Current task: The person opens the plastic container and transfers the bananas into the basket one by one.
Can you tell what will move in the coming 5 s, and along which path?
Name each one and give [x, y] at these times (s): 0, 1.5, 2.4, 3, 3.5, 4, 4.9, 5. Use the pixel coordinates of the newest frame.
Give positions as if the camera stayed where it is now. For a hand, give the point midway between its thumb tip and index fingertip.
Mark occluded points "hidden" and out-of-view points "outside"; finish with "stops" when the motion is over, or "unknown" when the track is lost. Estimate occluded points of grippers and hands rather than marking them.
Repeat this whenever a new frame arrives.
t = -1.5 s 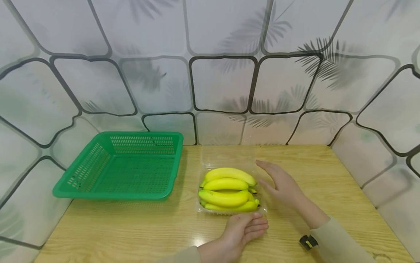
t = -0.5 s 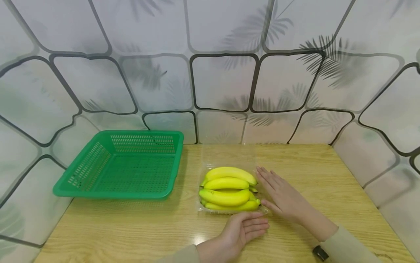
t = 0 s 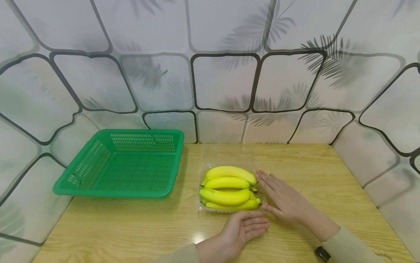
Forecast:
left hand: [258, 212] [254, 194] [231, 180] [232, 193] [229, 197] stops

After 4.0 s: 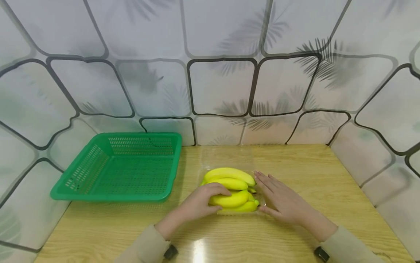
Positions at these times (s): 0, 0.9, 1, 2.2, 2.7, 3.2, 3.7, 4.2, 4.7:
yellow banana: [226, 200] [228, 199] [228, 199] [224, 189] [212, 177] [196, 169] [178, 165] [160, 163] [146, 165]
left hand: [227, 201] [227, 199] [227, 199] [223, 190] [209, 178] [192, 170] [175, 167] [157, 165] [144, 167]

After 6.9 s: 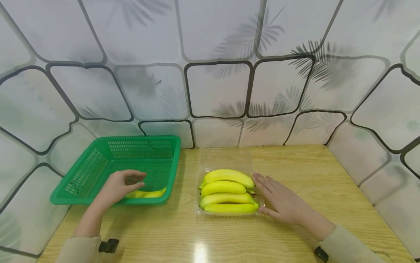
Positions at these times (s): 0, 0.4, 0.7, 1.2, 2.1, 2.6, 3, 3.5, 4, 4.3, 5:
left hand: [146, 180] [146, 179] [148, 178] [151, 174] [163, 166] [176, 166] [186, 168] [195, 173] [205, 179] [210, 182] [216, 184]

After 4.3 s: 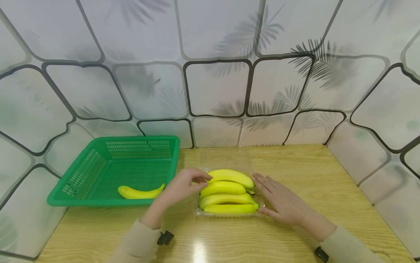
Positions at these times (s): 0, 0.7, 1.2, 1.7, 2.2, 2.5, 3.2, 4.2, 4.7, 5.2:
left hand: [210, 182] [216, 184] [216, 187] stops

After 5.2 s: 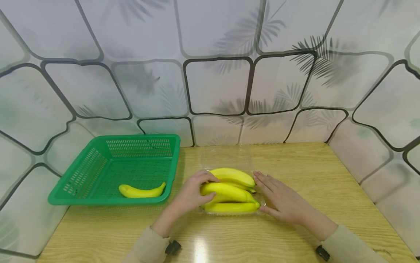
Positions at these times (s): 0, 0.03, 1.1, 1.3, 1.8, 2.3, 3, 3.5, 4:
yellow banana: [224, 190] [224, 190] [219, 184] [215, 182] [210, 179] [202, 177] [187, 174] [180, 173] [171, 173]
left hand: [218, 188] [218, 188] [212, 184] [209, 182] [204, 180] [194, 177] [179, 176] [171, 176] [163, 175]

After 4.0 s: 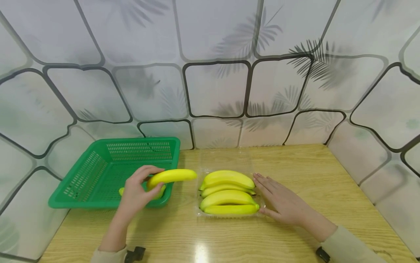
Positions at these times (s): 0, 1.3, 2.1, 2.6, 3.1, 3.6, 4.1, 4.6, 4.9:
yellow banana: [171, 175] [147, 173] [138, 178] [138, 181] [139, 182] [142, 184] [138, 170] stops
left hand: [163, 177] [139, 175] [134, 177] [136, 179] [137, 181] [137, 183] [137, 182] [138, 179] [142, 178]

